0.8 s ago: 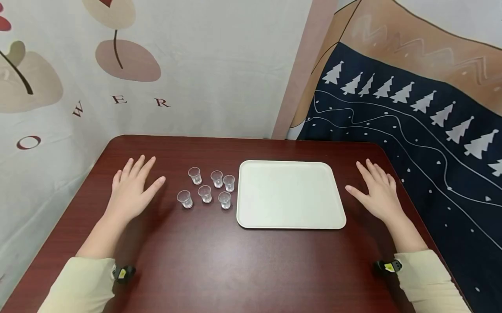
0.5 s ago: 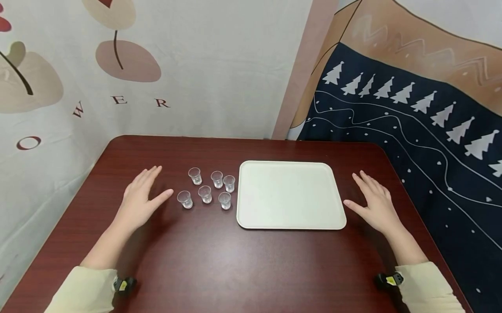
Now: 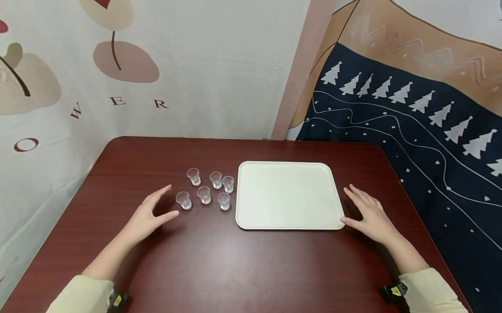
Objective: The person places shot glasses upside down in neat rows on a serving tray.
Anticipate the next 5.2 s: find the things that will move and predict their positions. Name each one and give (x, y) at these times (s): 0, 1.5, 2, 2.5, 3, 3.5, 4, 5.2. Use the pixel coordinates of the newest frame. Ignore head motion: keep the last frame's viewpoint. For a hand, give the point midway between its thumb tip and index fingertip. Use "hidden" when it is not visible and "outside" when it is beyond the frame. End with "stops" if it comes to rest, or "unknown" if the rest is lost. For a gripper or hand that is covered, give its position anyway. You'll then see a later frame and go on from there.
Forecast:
clear shot glass: (184, 200) (184, 200) (185, 200) (176, 203) (189, 201) (227, 193) (257, 195) (311, 186)
left hand: (166, 199) (176, 207) (178, 205) (170, 208) (182, 206) (218, 197) (247, 196) (310, 182)

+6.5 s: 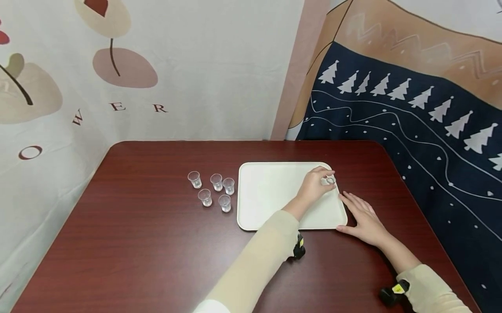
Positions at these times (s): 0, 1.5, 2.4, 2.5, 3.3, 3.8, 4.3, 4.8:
clear shot glass: (206, 197) (206, 197) (206, 197) (206, 197) (205, 198) (202, 198) (202, 192) (223, 187)
left hand: (329, 178) (243, 187) (194, 195) (195, 197) (201, 202) (198, 202) (196, 196) (214, 191)

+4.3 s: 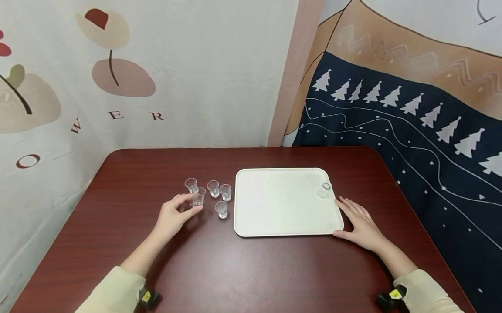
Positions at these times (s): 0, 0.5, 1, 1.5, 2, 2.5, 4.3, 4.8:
clear shot glass: (198, 197) (219, 192) (240, 186) (256, 188) (275, 188) (293, 187) (310, 190) (310, 191)
left hand: (193, 202) (211, 196) (230, 190) (250, 184) (272, 183) (291, 182) (307, 183) (305, 178)

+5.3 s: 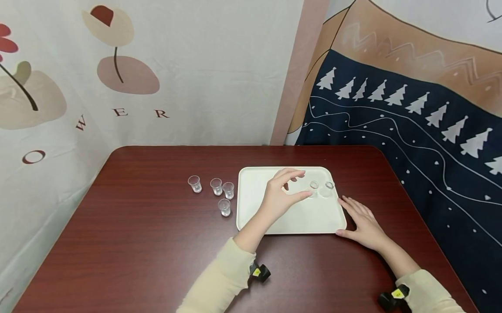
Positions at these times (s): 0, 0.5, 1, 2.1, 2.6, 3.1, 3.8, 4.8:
clear shot glass: (224, 207) (224, 207) (224, 207) (224, 207) (224, 208) (223, 207) (224, 201) (251, 190)
left hand: (302, 182) (276, 190) (238, 193) (217, 210) (220, 212) (219, 212) (218, 205) (243, 188)

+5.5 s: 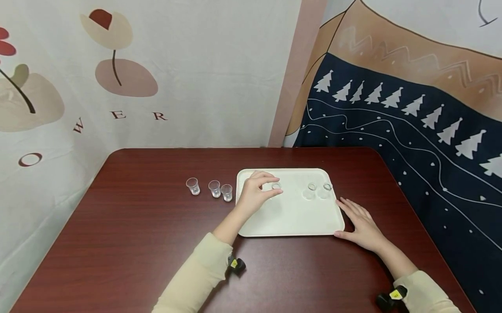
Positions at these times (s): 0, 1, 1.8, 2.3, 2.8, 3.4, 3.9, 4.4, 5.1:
clear shot glass: (277, 190) (295, 190) stops
left hand: (274, 186) (293, 186) (292, 183) (279, 181) (244, 184) (204, 184) (184, 181) (184, 186) (188, 190)

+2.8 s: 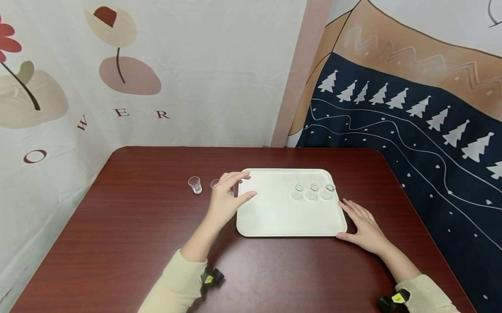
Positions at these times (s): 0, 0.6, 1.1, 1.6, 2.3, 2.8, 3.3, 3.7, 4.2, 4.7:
clear shot glass: (195, 184) (195, 184) (195, 184) (195, 184) (195, 185) (192, 185) (200, 187) (221, 188) (243, 189) (262, 187)
left hand: (247, 184) (206, 183) (186, 180) (186, 185) (190, 189) (188, 189) (194, 192) (211, 191) (234, 187) (255, 183)

